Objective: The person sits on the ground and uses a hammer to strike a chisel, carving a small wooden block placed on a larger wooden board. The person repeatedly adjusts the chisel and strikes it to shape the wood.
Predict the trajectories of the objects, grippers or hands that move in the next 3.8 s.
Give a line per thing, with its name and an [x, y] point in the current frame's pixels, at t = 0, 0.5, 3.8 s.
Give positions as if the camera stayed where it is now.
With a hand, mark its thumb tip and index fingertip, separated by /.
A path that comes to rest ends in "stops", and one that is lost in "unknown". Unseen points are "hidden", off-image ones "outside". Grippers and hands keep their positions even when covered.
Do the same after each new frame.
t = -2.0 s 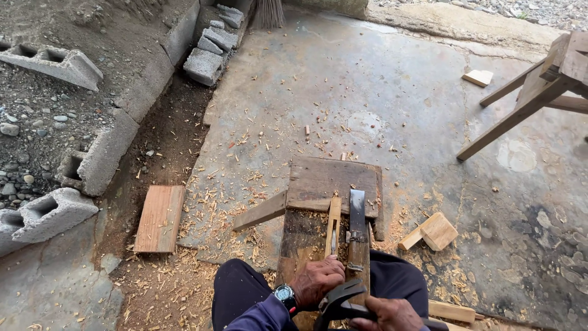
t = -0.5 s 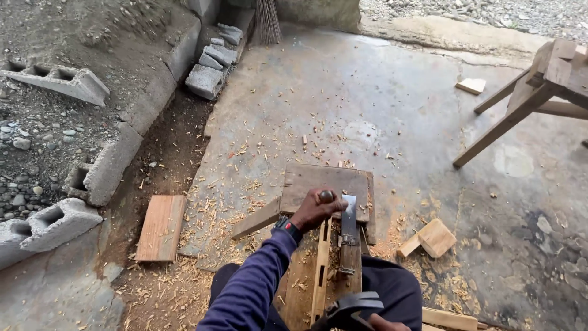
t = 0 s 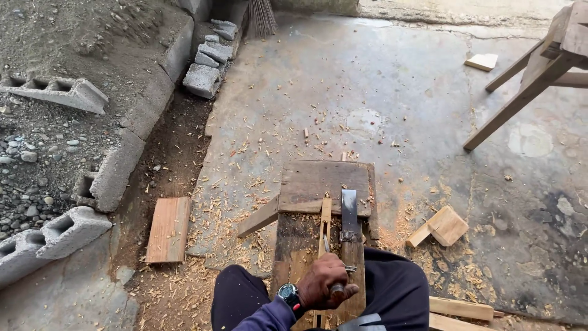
claw hammer: hidden [347, 308] [336, 314]
left hand: [357, 292]/[337, 288] [349, 291]/[335, 286] [339, 296]/[334, 289]

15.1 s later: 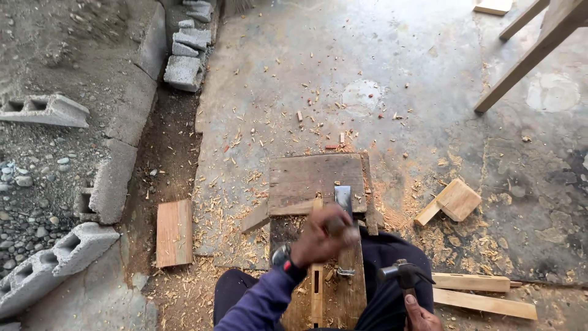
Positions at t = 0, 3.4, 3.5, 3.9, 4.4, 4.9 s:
claw hammer: [406, 280] hidden [368, 262] [343, 258] [409, 319] [396, 295]
narrow chisel with dark red handle: [333, 230] [317, 229] [321, 239] [314, 232] [305, 221] [326, 231]
left hand: [358, 235]/[347, 230] [334, 232]/[320, 225] [337, 241]/[323, 233] [335, 246]/[323, 239] [323, 204]/[316, 210] [348, 214]/[334, 222]

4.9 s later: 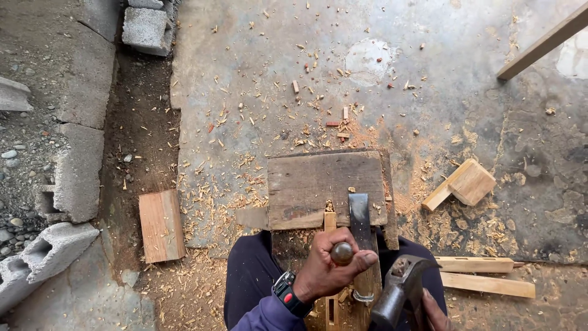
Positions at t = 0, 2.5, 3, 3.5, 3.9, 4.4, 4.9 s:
claw hammer: [403, 291] [378, 256] [384, 256] [391, 257] [398, 258] outside [368, 264]
narrow chisel with dark red handle: [340, 255] hidden hidden [339, 293] stops
wide chisel with pale wooden handle: [362, 246] [362, 246] [353, 242] [361, 310] [358, 301] [346, 321] outside
left hand: [375, 258]/[355, 260] [359, 260]/[360, 256] [348, 232]/[354, 230] [362, 225]/[358, 210] [365, 225]/[358, 208] [356, 243]/[353, 228] [358, 266]/[358, 240]
right hand: [425, 308]/[417, 290] [376, 279]/[380, 275] unknown

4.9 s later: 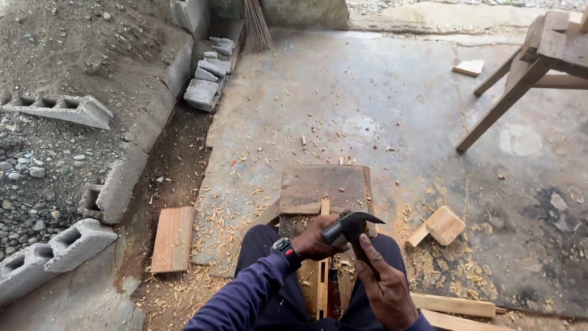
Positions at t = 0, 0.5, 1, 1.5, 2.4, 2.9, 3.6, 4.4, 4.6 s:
claw hammer: [354, 234] [404, 226] [392, 242] [364, 234] [379, 240] [399, 231] [378, 226] [344, 210] [321, 223]
wide chisel with pale wooden handle: [334, 235] [335, 235] [334, 236] [334, 197] [326, 247] [306, 207] [302, 212] [306, 224] [304, 226]
left hand: [347, 246]/[348, 226] [346, 245]/[347, 232] [344, 249]/[345, 234] [350, 214]/[346, 204] [341, 250]/[333, 239] [329, 206]/[316, 197] [326, 208]/[313, 202] [327, 218]/[315, 213] [326, 227]/[320, 214]
right hand: [360, 268]/[363, 239] [393, 263]/[408, 228] [380, 276]/[390, 246] [368, 267]/[373, 238] [377, 277]/[384, 247] [400, 269]/[414, 240] [380, 262]/[392, 233] [355, 238]/[360, 205] [344, 251]/[338, 224]

